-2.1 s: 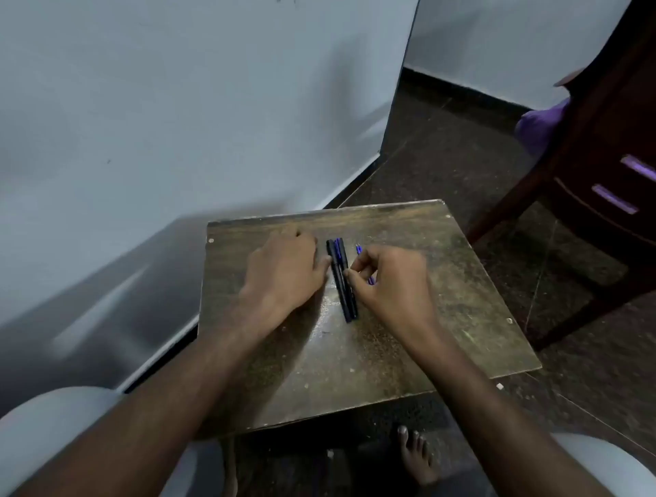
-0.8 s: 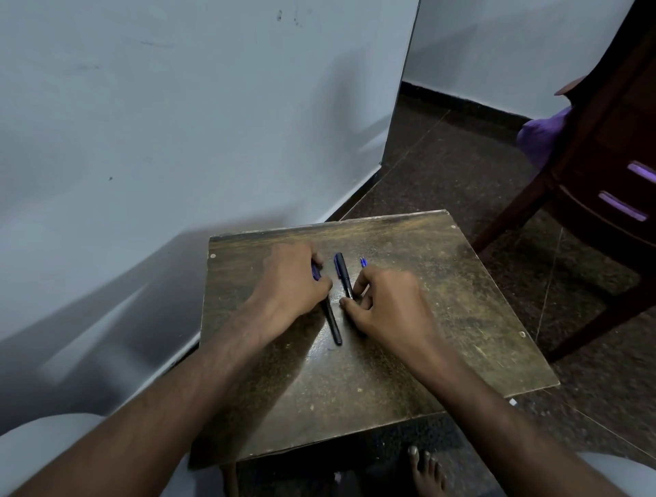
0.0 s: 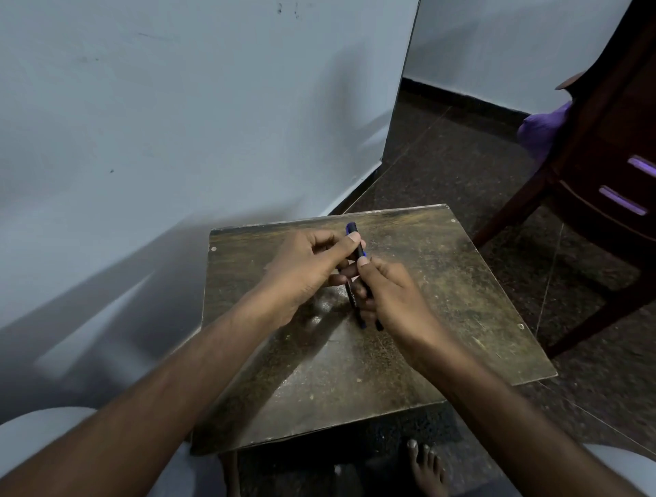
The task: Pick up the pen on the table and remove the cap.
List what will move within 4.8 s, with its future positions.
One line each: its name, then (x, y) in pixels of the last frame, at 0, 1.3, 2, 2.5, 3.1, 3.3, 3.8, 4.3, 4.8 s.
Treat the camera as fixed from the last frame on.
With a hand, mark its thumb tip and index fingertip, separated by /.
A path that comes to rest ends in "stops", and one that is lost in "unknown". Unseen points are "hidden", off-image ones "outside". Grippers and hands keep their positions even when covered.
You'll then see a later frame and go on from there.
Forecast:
black pen barrel: (371, 292) (364, 305) (358, 299) (355, 298) (352, 298) (354, 297) (355, 299) (357, 304) (363, 298)
black pen cap with blue clip: (355, 239) (278, 273) stops
blue-tipped pen grip section: hidden (350, 258) (350, 248) (346, 248) (341, 247) (342, 247) (344, 247) (341, 247) (304, 218)
left hand: (356, 240)/(361, 250) (308, 229)/(309, 243) (350, 236)/(359, 238) (342, 229)/(353, 230) (336, 225)/(346, 226) (338, 225)/(349, 227) (344, 228)/(348, 232) (350, 229)/(346, 242) (312, 198)/(312, 220)
right hand: (363, 258)/(347, 285) (358, 279)/(336, 289) (338, 276)/(347, 279) (345, 270)/(349, 272) (344, 269)/(345, 277) (352, 262)/(334, 270) (343, 273)/(336, 275) (343, 274)/(343, 279) (353, 277)/(350, 287)

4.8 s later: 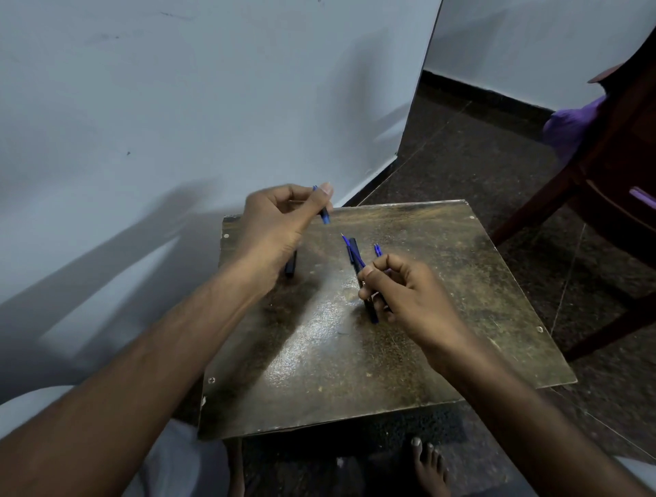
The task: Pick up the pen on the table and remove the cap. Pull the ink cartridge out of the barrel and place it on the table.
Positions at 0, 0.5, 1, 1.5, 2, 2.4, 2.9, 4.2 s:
black pen barrel: (377, 292) (378, 294) (389, 307) (385, 305) (395, 300) (390, 298) (365, 293) (353, 258)
blue-tipped pen grip section: (321, 206) (274, 269) (279, 267) stops
blue ink cartridge: (352, 252) (353, 254) (354, 253) (359, 241) (368, 238) (403, 216) (389, 218) (422, 241)
left hand: (329, 187)/(327, 209) (287, 252)/(264, 261) (281, 240)/(266, 259) (364, 240)/(362, 245) (368, 232)/(364, 243) (414, 275)/(395, 257) (383, 270)/(371, 275) (362, 246)/(355, 236)
right hand: (367, 270)/(363, 280) (367, 268)/(363, 279) (365, 273)/(363, 282) (365, 265)/(359, 272) (377, 255)/(365, 269) (400, 232)/(398, 243) (388, 232)/(381, 245) (412, 260)/(416, 263)

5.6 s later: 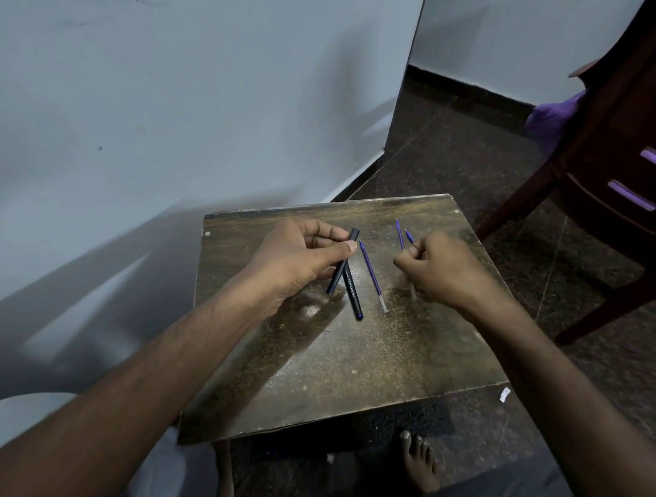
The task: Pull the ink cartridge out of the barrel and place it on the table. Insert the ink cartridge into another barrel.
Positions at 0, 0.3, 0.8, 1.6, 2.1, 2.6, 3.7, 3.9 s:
black pen barrel: (342, 261) (354, 269) (353, 271) (305, 216) (279, 203) (278, 207) (313, 243) (314, 241)
blue-tipped pen grip section: (261, 264) (261, 264) (261, 264) (261, 264) (261, 264) (256, 299) (377, 182) (374, 186)
blue ink cartridge: (405, 256) (432, 204) (411, 200) (311, 168) (280, 152) (284, 158) (342, 208) (342, 211)
left hand: (355, 249)/(347, 240) (366, 255)/(363, 244) (369, 264)/(365, 249) (308, 202)/(303, 192) (281, 184)/(276, 175) (283, 189)/(277, 182) (325, 235)/(323, 228) (325, 236)/(323, 227)
right hand: (406, 260)/(417, 278) (418, 204)/(420, 196) (396, 205)/(393, 210) (338, 239)/(336, 240) (266, 277)/(269, 241) (252, 317)/(258, 285) (377, 181)/(368, 184) (373, 188)/(365, 188)

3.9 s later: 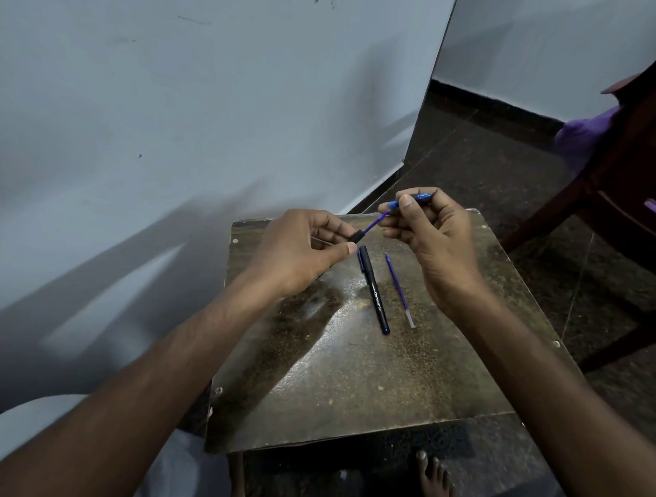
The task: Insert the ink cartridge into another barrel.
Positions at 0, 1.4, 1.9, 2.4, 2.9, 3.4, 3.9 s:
black pen barrel: (343, 252) (350, 251) (347, 265) (351, 270) stops
blue-tipped pen grip section: (410, 201) (381, 227) stops
left hand: (354, 248)/(353, 238) (358, 250)/(368, 236) (362, 251)/(365, 241) (365, 256)/(369, 247) (367, 257)/(371, 249) (370, 259)/(372, 251) (363, 258)/(366, 250)
right hand: (406, 202)/(396, 202) (378, 226)/(373, 231) (388, 213)/(373, 217) (387, 208)/(376, 219) (383, 214)/(374, 224) (385, 210)/(374, 220) (388, 210)/(369, 217)

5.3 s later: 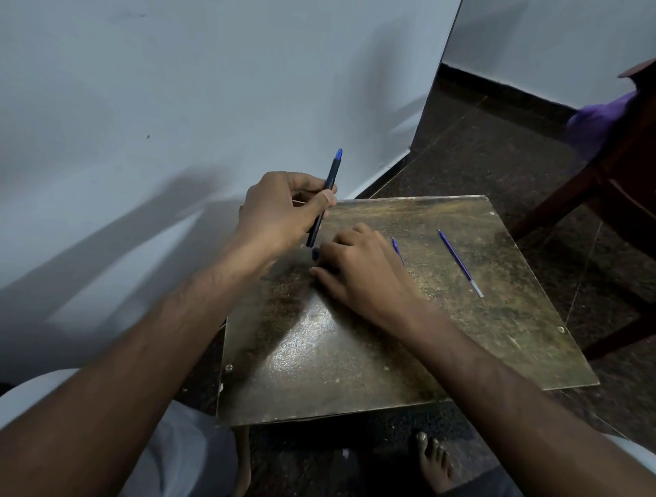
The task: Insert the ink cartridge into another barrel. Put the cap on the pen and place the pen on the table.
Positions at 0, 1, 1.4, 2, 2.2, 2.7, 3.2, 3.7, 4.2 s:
black pen barrel: (319, 218) (367, 226) (364, 231) (327, 286) (328, 292) stops
black pen cap with blue clip: (317, 255) (418, 185) (386, 206) (326, 238) (326, 249) hidden hidden hidden (325, 248)
blue-tipped pen grip section: (335, 168) (386, 210) hidden hidden hidden hidden hidden hidden hidden
black pen barrel with white lettering: (386, 289) (386, 289) (386, 289) (386, 289) (386, 289) (386, 288) (385, 269) (372, 233) (383, 251)
black pen cap with blue clip: (373, 246) (373, 246) (373, 246) (373, 246) (373, 246) (373, 243) (370, 209) (362, 203) (334, 188)
left hand: (331, 191)/(335, 190) (368, 231)/(371, 223) (362, 236)/(367, 229) (338, 260)/(323, 267) (337, 267)/(321, 276) (341, 238)/(324, 250) (363, 212)/(359, 215) (365, 205)/(363, 219) (338, 182)/(334, 193)
right hand: (315, 266)/(326, 259) (417, 182)/(416, 186) (378, 210)/(378, 217) (399, 206)/(401, 218) (397, 217)/(404, 228) (364, 255)/(382, 256) (375, 236)/(373, 240) (370, 219)/(360, 246) (360, 240)/(361, 262)

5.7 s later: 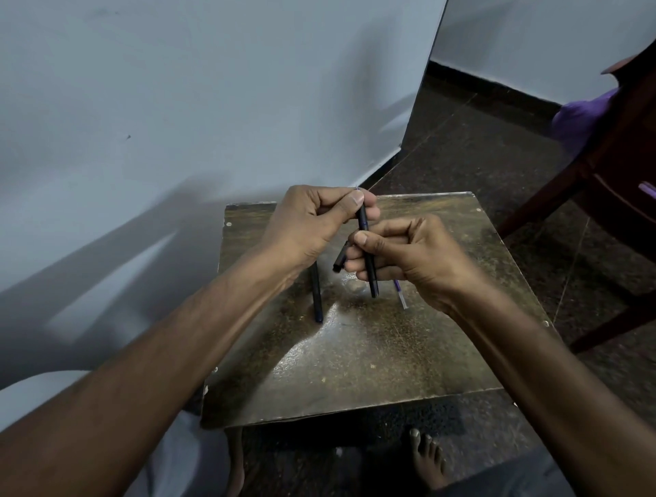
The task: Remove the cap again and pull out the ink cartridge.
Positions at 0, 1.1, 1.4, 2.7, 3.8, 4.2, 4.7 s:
black pen barrel with white lettering: (370, 263) (370, 263) (372, 268) (412, 265) (386, 252) (382, 259) (376, 256)
blue-tipped pen grip section: (361, 210) (361, 210) (363, 216) (368, 236) (346, 249) stops
blue ink cartridge: hidden hidden hidden (405, 213) (395, 196) (415, 197) (464, 248)
left hand: (355, 195)/(367, 201) (359, 194)/(366, 198) (370, 198)/(366, 209) (360, 218)/(361, 227) (394, 244)/(371, 236) (392, 253)/(377, 254) (385, 247)/(372, 253)
right hand: (360, 241)/(352, 246) (361, 223)/(347, 236) (355, 247)/(368, 242) (371, 242)/(375, 239) (385, 204)/(359, 200) (417, 181)/(386, 180) (444, 239)/(448, 240)

